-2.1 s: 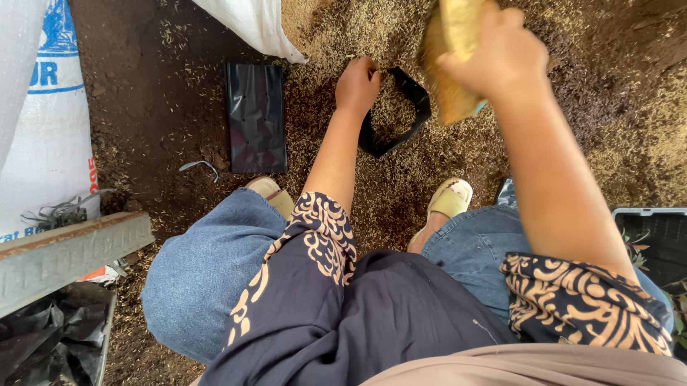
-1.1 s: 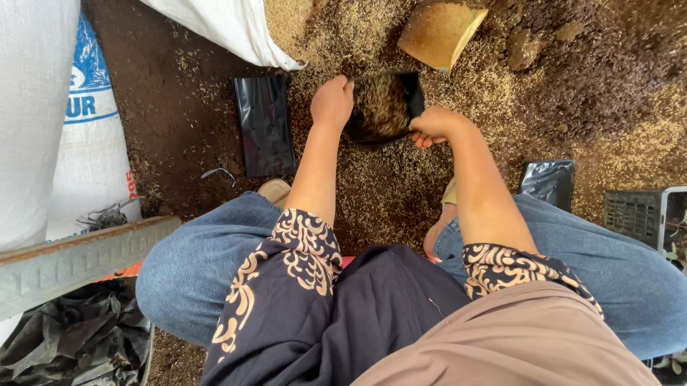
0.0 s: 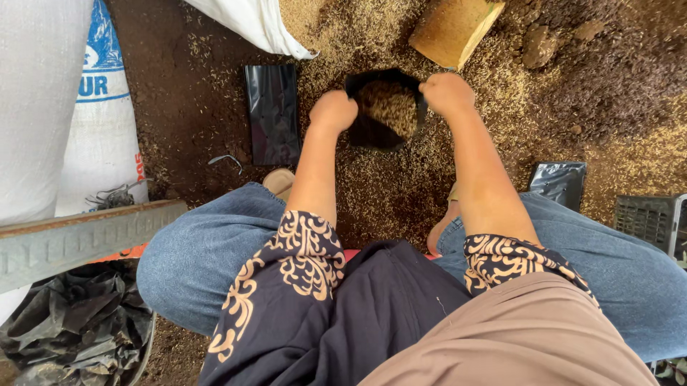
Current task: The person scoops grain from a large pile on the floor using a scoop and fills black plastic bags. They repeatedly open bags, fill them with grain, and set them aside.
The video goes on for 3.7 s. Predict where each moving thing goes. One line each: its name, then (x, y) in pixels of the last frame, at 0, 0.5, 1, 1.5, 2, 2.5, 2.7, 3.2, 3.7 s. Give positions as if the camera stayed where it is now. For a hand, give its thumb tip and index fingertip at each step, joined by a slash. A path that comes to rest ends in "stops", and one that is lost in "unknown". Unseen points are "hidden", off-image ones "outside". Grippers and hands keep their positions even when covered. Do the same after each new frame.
black plastic bag with grain: (385, 108) (387, 93) (395, 72) (393, 92) (390, 106) (392, 103) (386, 102) (389, 109) (387, 109)
left hand: (351, 102)/(345, 109) (368, 108)/(351, 122) (352, 70)/(352, 84) (363, 84)/(360, 94) (363, 112)/(349, 120) (355, 115)/(353, 125) (361, 103)/(350, 93) (364, 86)/(358, 92) (369, 102)/(346, 79)
right hand: (422, 86)/(428, 95) (416, 78)/(429, 85) (442, 77)/(438, 84) (423, 85)/(427, 88) (381, 123)/(369, 114) (373, 114)/(364, 102) (391, 95)/(383, 90) (415, 114)/(421, 123) (394, 82)/(397, 84)

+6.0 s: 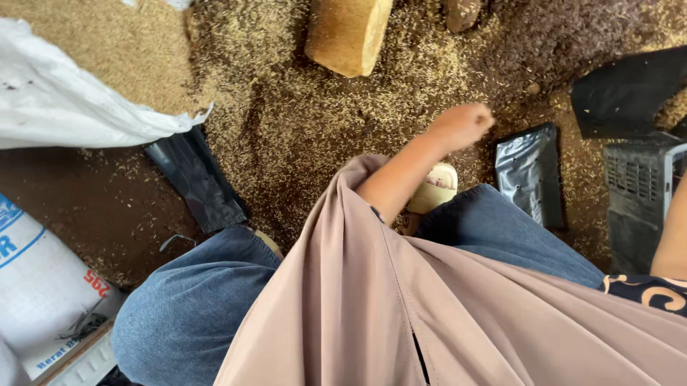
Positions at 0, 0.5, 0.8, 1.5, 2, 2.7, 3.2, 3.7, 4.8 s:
empty black plastic bag: (199, 180) (199, 180) (199, 180) (199, 180) (193, 200) (193, 190) (182, 177) (220, 179) (233, 181)
left hand: (491, 124)/(482, 132) (338, 149)/(334, 156) (330, 165)/(331, 163) (281, 180)/(248, 178) (231, 188)/(212, 184) (217, 211)/(203, 196) (205, 205)/(187, 190) (255, 188)/(230, 170) (275, 181)/(265, 165)

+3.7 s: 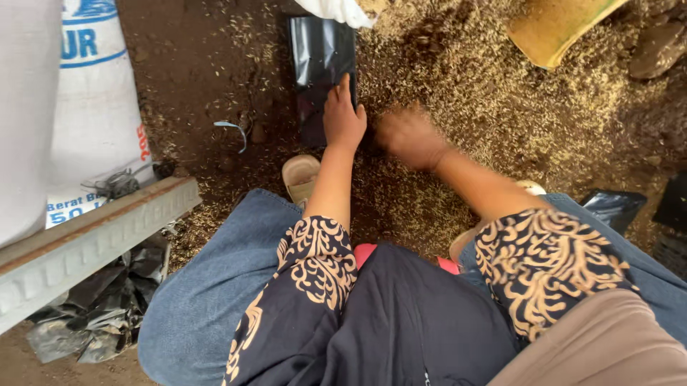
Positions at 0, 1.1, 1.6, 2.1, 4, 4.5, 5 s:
yellow plastic scoop: (558, 28) (558, 28) (558, 28) (558, 28) hidden outside (602, 23)
left hand: (359, 107)/(343, 74) (386, 110)/(386, 87) (458, 192)/(471, 187) (500, 146)/(520, 117) outside (479, 40)/(454, 17) (409, 98)/(391, 75)
right hand: (399, 146)/(387, 133) (419, 218)/(403, 196) (505, 72)/(497, 63) (573, 98)/(594, 94) unknown

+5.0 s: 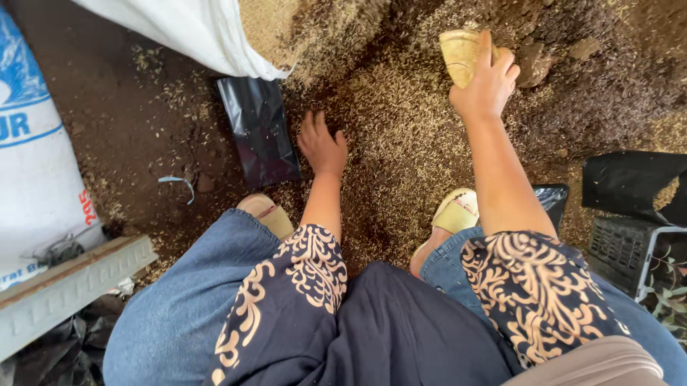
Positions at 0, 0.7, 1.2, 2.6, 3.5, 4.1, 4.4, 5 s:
yellow plastic scoop: (464, 56) (505, 63) stops
empty black plastic bag: (260, 131) (271, 127) (305, 141) (310, 142) (306, 139) (307, 149) (320, 162) (321, 171)
left hand: (337, 131)/(317, 113) (291, 145)/(290, 145) (315, 165)/(316, 165) (330, 168)/(322, 169) (307, 152)/(310, 153) (319, 171)/(314, 173) (299, 159)/(309, 167) (245, 157)/(255, 168)
right hand: (469, 90)/(496, 27) (394, 107)/(394, 97) (360, 115)/(353, 112) (336, 159)/(338, 156) (325, 157)/(320, 154) (327, 182)/(329, 177) (342, 174)/(351, 178) (360, 173)/(370, 176)

